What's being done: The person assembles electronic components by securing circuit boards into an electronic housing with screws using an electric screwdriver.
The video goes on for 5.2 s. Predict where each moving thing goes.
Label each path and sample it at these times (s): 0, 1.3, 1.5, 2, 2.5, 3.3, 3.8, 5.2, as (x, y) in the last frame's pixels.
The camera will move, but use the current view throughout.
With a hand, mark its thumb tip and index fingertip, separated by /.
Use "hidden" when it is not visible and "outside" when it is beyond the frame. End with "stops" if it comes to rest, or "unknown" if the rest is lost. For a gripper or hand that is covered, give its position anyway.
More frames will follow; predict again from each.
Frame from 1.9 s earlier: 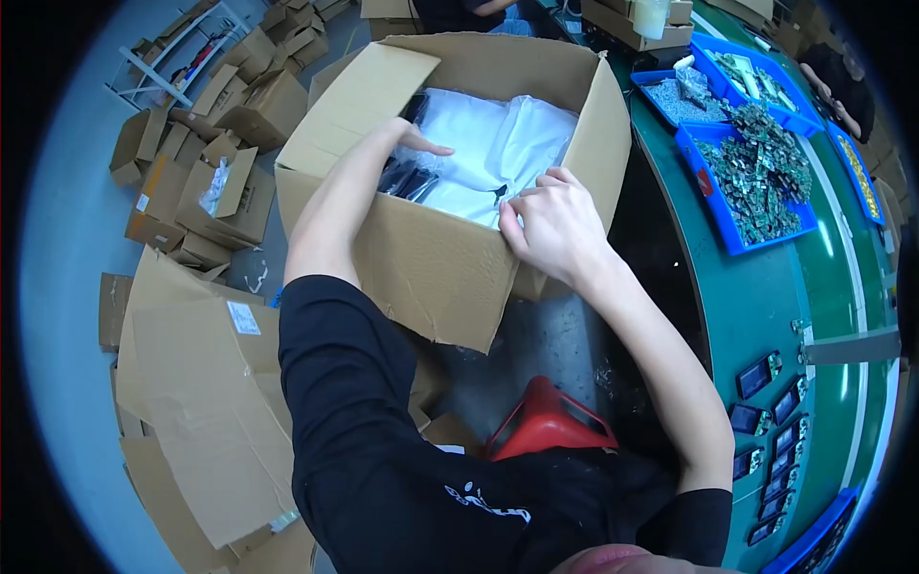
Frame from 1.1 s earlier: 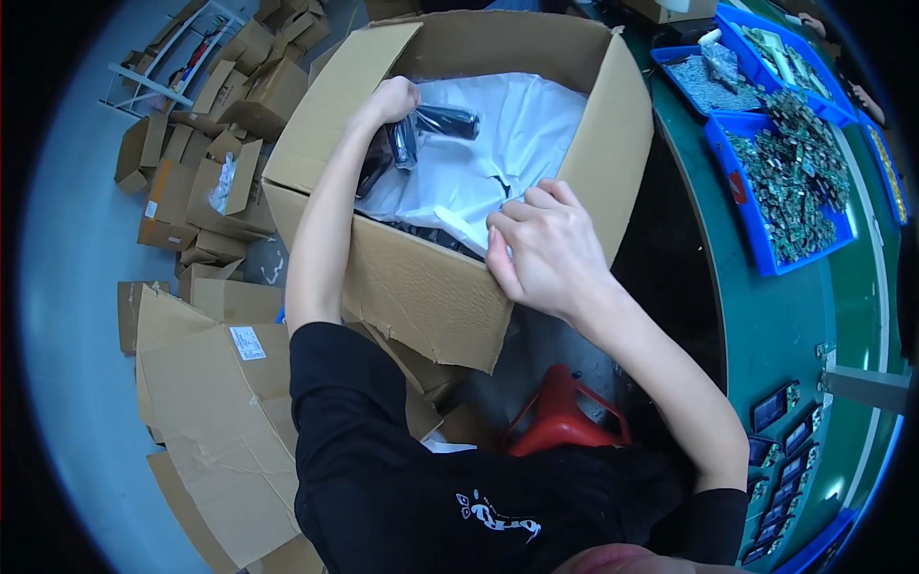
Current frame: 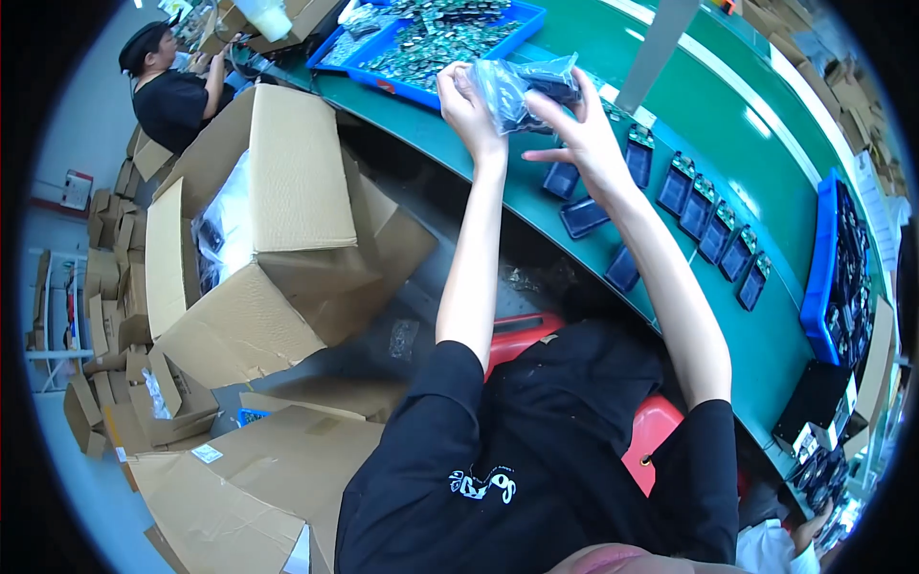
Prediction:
open cardboard supply box: (258, 237) (258, 237) (258, 237) (258, 237) (258, 237) (258, 237) (258, 237) (215, 252)
clear plastic bag of housings: (520, 90) (524, 66) (520, 65) (520, 43) (572, 7) (469, 188) (456, 468) hidden
left hand: (461, 65)/(469, 70) (563, 93)/(493, 33) (561, 94)/(490, 35) (564, 92)/(479, 37) (559, 116)/(526, 64) (491, 216)/(484, 163) (452, 479)/(444, 465) (263, 269)/(243, 245)
right hand: (542, 86)/(557, 71) (525, 42)/(525, 35) (517, 32)/(518, 23) outside outside (519, 235)/(511, 215) (526, 331)/(515, 324) (276, 274)/(274, 257)

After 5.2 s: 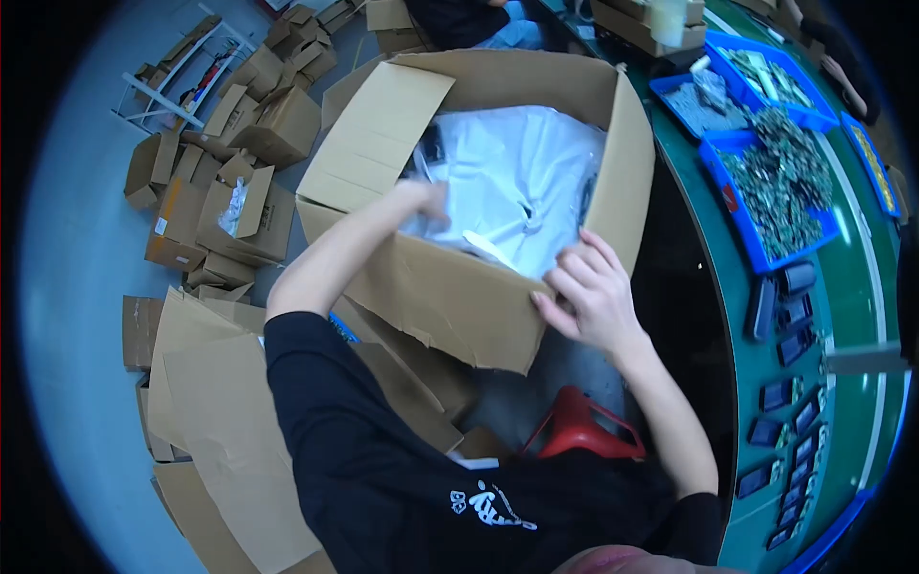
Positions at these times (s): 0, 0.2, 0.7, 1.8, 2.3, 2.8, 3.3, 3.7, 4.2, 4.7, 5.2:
open cardboard supply box: (481, 201) (470, 196) (481, 192) (492, 185) (515, 201) stops
clear plastic bag of housings: (428, 155) (414, 173) (403, 176) (449, 94) (746, 289) (800, 329) (807, 328) (807, 328) (813, 318) (848, 325) (856, 356)
left hand: (454, 216)/(445, 174) (423, 204)/(406, 162) (399, 172)/(383, 155) (473, 95)/(457, 81) (759, 274)/(765, 246) (805, 308)/(809, 307) (803, 294)/(812, 298) (783, 296)/(815, 300) (786, 286)/(816, 295) (790, 295)/(817, 310) (806, 306)/(831, 332)
right hand: (543, 292)/(551, 272) (540, 303)/(554, 293) (535, 315)/(548, 304) (515, 275)/(531, 270) (744, 378)/(811, 329) (798, 378)/(819, 358) (813, 374)/(824, 365) (825, 363)/(831, 357) (839, 362)/(844, 346) (883, 371)/(891, 358) (875, 431)/(884, 420)

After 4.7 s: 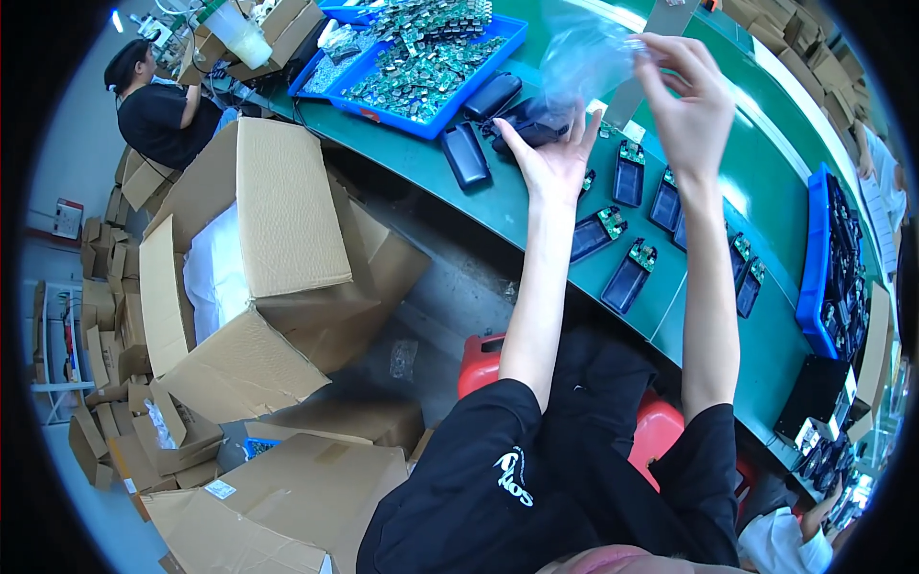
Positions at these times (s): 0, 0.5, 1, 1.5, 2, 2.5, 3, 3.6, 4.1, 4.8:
open cardboard supply box: (247, 273) (247, 273) (247, 273) (247, 273) (247, 273) (247, 273) (247, 273) (247, 273) (247, 273) (230, 302)
clear plastic bag of housings: (577, 75) (617, 85) (646, 231) (481, 457) (464, 523) hidden hidden hidden hidden hidden
white packing paper sheet: (217, 273) (217, 273) (217, 273) (219, 273) (221, 274) (223, 274) (240, 262) (369, 343) (463, 468) (427, 444)
left hand: (494, 117)/(551, 97) (524, 107)/(586, 99) (593, 242)/(637, 206) (469, 461)/(478, 458) (485, 509)/(460, 516) (226, 224)/(202, 218) (292, 240)/(282, 236) (457, 408)/(421, 394) (456, 488)/(446, 489) (361, 381)/(360, 374)
right hand: (637, 57)/(631, 37) (698, 109)/(696, 88) (671, 306)/(683, 302) (521, 382)/(513, 380) (525, 363)/(519, 361) (531, 347)/(527, 346) (527, 330)/(521, 330) (428, 354)/(417, 333) (498, 385)/(483, 379) (243, 245)/(241, 239)

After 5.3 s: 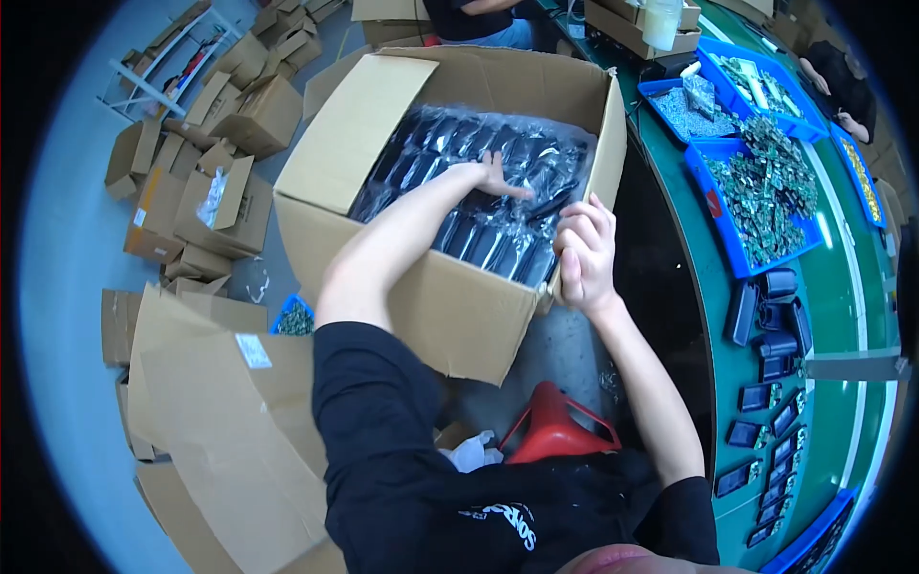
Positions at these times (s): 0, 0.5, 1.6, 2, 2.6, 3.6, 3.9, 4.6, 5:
open cardboard supply box: (452, 201) (471, 197) (460, 195) (460, 178) (477, 188) stops
clear plastic bag of housings: (517, 151) (531, 143) (553, 117) (517, 99) (728, 138) (836, 269) (829, 271) (832, 288) (830, 279)
left hand: (537, 192)/(502, 155) (565, 150)/(522, 117) (535, 103)/(532, 88) (476, 64)/(476, 55) (577, 34)/(593, 32) (783, 198)/(795, 206) (764, 197)/(783, 202) (773, 221)/(801, 231) (761, 219)/(790, 220)
right hand: (565, 243)/(565, 244) (556, 243)/(557, 245) (546, 238)/(545, 236) (543, 224)/(541, 218) (720, 203)/(703, 174) (819, 224)/(823, 213) (796, 254)/(806, 233) (827, 264)/(832, 251) (830, 273)/(839, 260)

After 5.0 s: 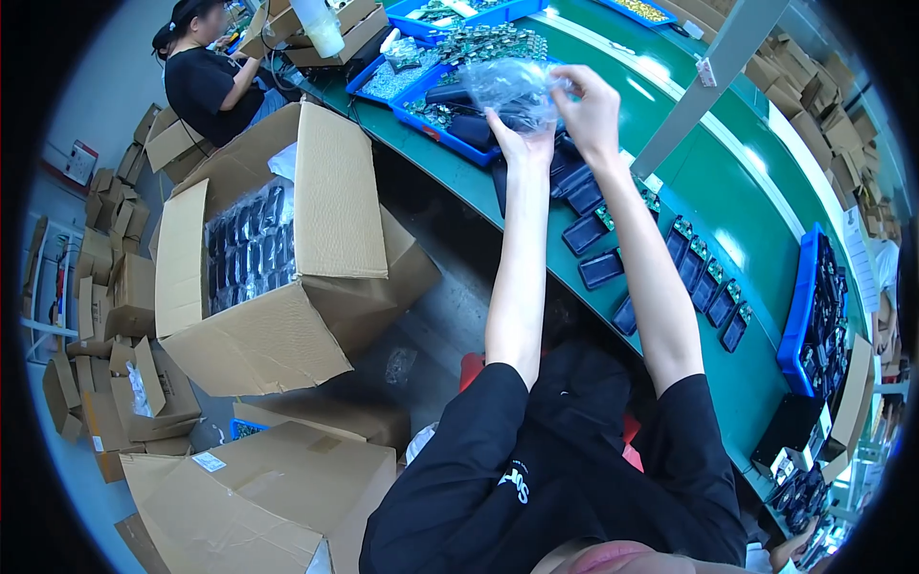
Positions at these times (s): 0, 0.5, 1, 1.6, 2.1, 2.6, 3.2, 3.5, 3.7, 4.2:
clear plastic bag of housings: (510, 93) (515, 88) (513, 68) (537, 56) (509, 379) (419, 505) hidden hidden hidden hidden
dark housing with circuit board: (735, 329) (735, 329) (735, 329) (735, 329) (735, 329) (735, 329) (735, 329) (735, 329) (735, 329) (717, 321)
left hand: (478, 107)/(512, 84) (475, 120)/(529, 112) (473, 122)/(526, 118) (481, 139)/(528, 143) (520, 370)/(513, 355) (413, 501)/(403, 490) (374, 426)/(377, 419) (561, 379)/(549, 379) (734, 315)/(755, 299) (714, 308)/(732, 298)
right hand: (555, 87)/(554, 71) (548, 114)/(550, 94) (552, 82)/(559, 61) (587, 46)/(602, 36) (529, 356)/(510, 345) (543, 428)/(532, 419) (664, 470)/(678, 462) (636, 477)/(650, 471) (624, 474)/(633, 470) (621, 483)/(627, 478)

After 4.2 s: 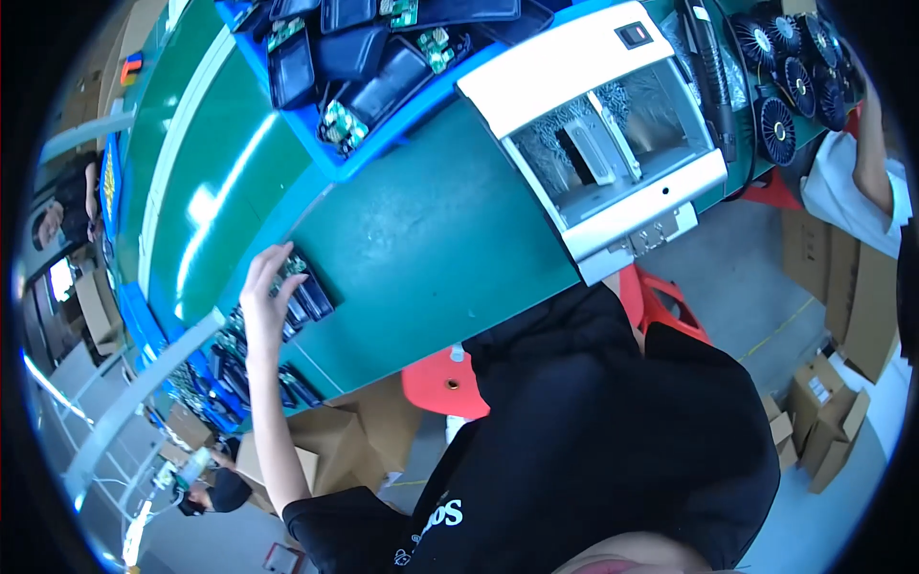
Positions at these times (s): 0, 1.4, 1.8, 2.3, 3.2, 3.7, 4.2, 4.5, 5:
dark housing with circuit board: (309, 290) (485, 277) (515, 272) (513, 277) (541, 287) (545, 293) (545, 293) (545, 293) (534, 283)
black electric screwdriver: (714, 83) (857, 248) (866, 325) (760, 395) (663, 441) (563, 419) (560, 400) (553, 404) (559, 397)
left hand: (302, 278)/(288, 246) (469, 261)/(449, 243) (505, 255)/(488, 238) (504, 256)/(490, 236) (530, 271)/(519, 255) (534, 275)/(519, 265) stops
right hand: (597, 273)/(599, 256) (880, 227)/(849, 188) unknown

